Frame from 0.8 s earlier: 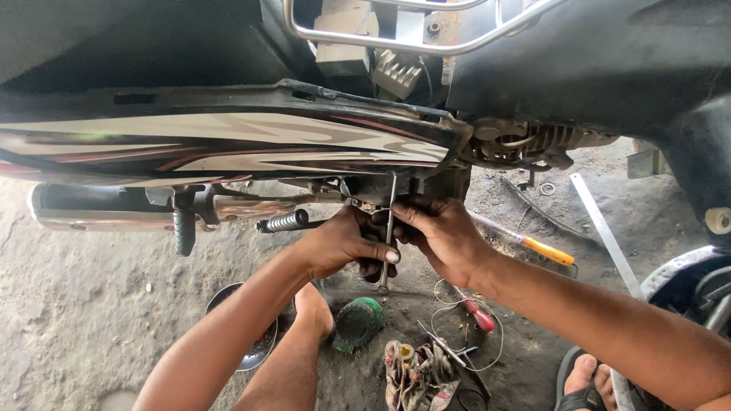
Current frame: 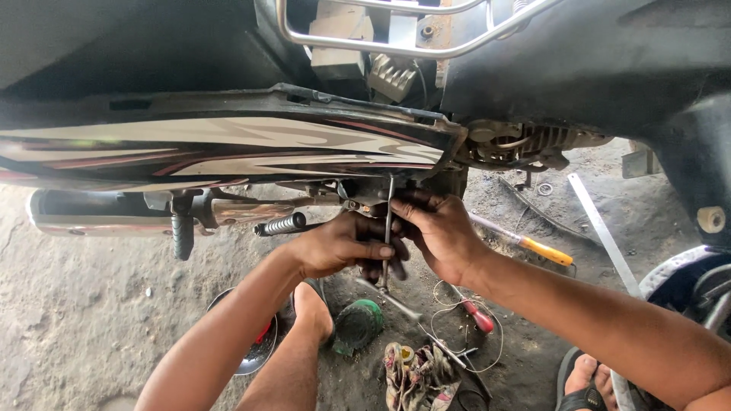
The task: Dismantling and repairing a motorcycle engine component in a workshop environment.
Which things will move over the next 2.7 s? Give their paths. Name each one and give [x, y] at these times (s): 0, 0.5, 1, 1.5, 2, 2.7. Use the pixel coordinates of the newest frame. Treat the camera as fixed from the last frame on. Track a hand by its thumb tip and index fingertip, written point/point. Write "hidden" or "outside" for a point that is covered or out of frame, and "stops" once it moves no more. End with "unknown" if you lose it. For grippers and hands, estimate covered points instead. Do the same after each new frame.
left hand: [400, 255]/[392, 257] [398, 254]/[390, 251] [400, 258]/[392, 258] [390, 257]/[387, 258] [395, 243]/[388, 241] [399, 301]/[397, 294]
right hand: [392, 198]/[388, 203] [390, 201]/[387, 207] [391, 201]/[390, 207] [395, 210]/[391, 216] [377, 275]/[369, 274] [386, 257]/[371, 276]

